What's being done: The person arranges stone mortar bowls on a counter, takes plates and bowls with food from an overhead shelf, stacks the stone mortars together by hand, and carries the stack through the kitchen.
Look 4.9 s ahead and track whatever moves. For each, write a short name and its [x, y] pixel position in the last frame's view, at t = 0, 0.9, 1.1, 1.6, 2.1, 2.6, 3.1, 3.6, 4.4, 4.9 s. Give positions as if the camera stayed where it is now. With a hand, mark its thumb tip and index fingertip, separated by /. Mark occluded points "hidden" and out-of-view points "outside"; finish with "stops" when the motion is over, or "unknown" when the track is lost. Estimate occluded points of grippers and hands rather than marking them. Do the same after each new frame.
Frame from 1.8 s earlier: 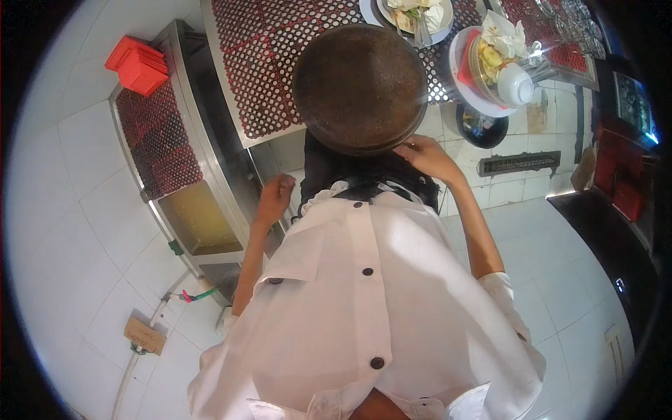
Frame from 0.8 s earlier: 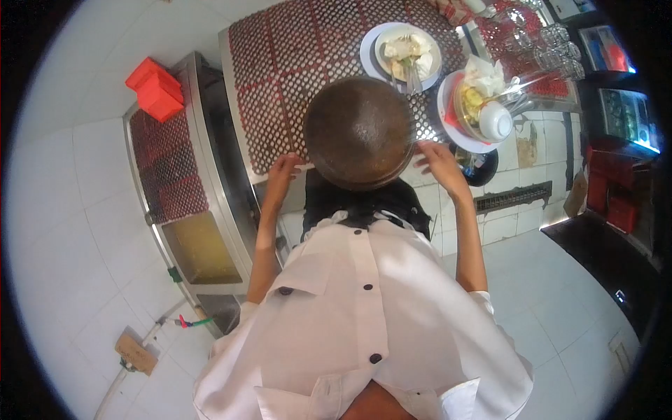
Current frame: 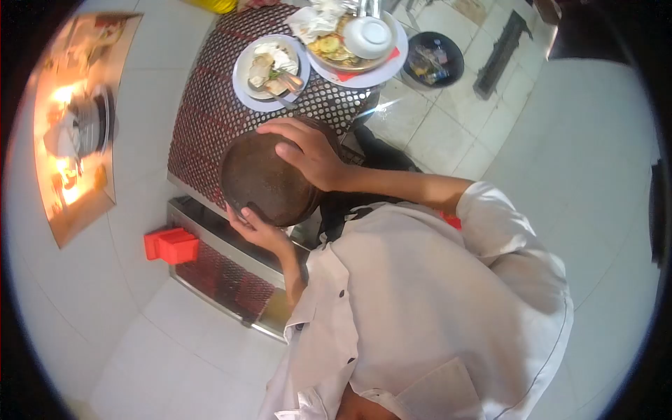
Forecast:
stack of dark stone mortar bowls: [273, 174] [274, 177] [271, 177] [263, 185] [259, 189] [265, 189] [254, 201] [255, 205] [267, 185] [275, 174]
left hand: [238, 212]/[228, 199] [217, 156]/[231, 132] [223, 154]/[241, 134] [203, 186]/[209, 156] [222, 211]/[208, 189] [214, 212]/[213, 188] [221, 225]/[216, 195] [228, 220]/[219, 196] [243, 200]/[248, 185] [244, 200]/[250, 179]
right hand: [283, 137]/[266, 126] [300, 195]/[277, 153] [298, 187]/[280, 151] [290, 142]/[273, 110] [244, 130]/[236, 125] [242, 127]/[235, 123] [236, 129]/[233, 129] [236, 127]/[238, 134] unknown

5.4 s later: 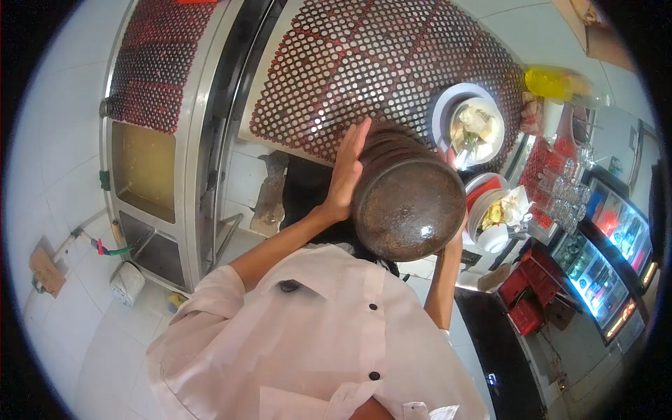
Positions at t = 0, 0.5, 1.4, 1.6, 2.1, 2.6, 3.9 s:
stack of dark stone mortar bowls: [407, 197] [404, 196] [406, 195] [406, 196] [407, 205] [414, 216] [356, 207]
left hand: [359, 162]/[365, 124] [347, 171]/[359, 125] [356, 182]/[383, 142] [358, 178]/[385, 142] [374, 166]/[400, 143] [381, 165]/[401, 137] [266, 212]/[274, 208]
right hand: [466, 180]/[444, 152] [464, 189]/[449, 167] [454, 178]/[436, 154] [453, 180]/[435, 154] [459, 188]/[446, 155] [490, 206]/[470, 170] [438, 183]/[432, 165]

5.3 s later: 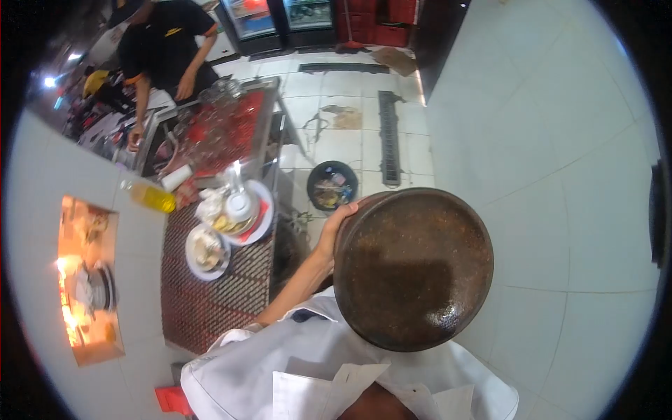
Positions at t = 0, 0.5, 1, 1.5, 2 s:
stack of dark stone mortar bowls: [413, 269] [463, 128] [433, 39] outside outside
left hand: [355, 210]/[375, 203] [421, 79]/[431, 85] [396, 12]/[403, 18] outside outside
right hand: [402, 234]/[393, 227] [433, 107]/[424, 109] [415, 36]/[409, 41] outside/[349, 2] outside

